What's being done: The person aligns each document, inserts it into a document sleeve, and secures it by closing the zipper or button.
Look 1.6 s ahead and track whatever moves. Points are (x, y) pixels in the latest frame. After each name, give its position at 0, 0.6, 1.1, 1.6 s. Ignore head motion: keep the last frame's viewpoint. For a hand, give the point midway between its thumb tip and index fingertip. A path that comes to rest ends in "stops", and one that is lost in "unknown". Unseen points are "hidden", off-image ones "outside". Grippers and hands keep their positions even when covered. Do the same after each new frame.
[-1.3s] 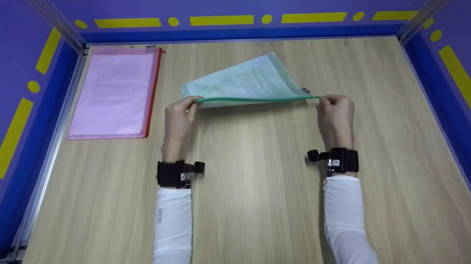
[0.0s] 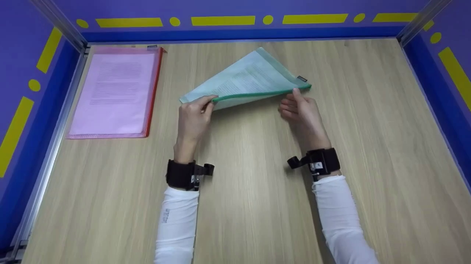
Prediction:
green zippered document sleeve with papers: (247, 81) (252, 84) (253, 86) (262, 87)
left hand: (218, 102) (246, 119) (258, 133) (235, 118)
right hand: (293, 96) (288, 94) (273, 106) (281, 104)

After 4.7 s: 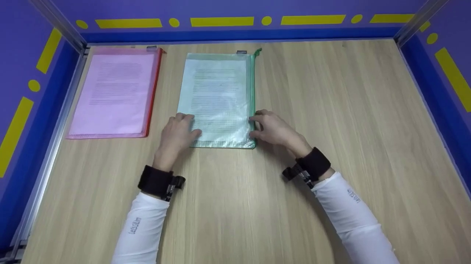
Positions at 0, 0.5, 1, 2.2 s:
green zippered document sleeve with papers: (217, 98) (211, 97) (204, 94) (197, 92)
left hand: (200, 127) (206, 135) (198, 131) (206, 113)
right hand: (252, 129) (246, 130) (238, 126) (250, 113)

